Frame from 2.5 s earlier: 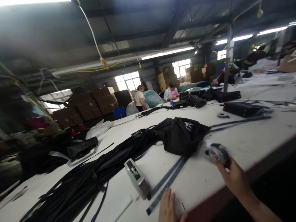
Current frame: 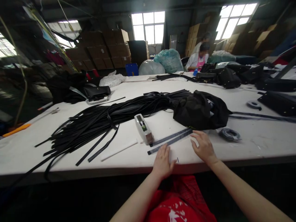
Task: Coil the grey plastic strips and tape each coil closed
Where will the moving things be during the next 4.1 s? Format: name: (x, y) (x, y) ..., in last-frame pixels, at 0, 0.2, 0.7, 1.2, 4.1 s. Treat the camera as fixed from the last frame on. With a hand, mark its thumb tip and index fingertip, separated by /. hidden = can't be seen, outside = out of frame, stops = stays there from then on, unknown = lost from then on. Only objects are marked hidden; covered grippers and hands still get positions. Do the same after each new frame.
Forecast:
grey plastic strip: (171, 141) (176, 139) (178, 142) (197, 169) (198, 183)
left hand: (174, 160)/(169, 148) (161, 152)/(160, 150) (164, 154)/(163, 156) (187, 194)/(182, 200) (186, 148)/(192, 165)
right hand: (194, 141)/(191, 136) (189, 155)/(186, 153) (192, 156)/(191, 154) (203, 144)/(207, 140) (203, 180)/(198, 172)

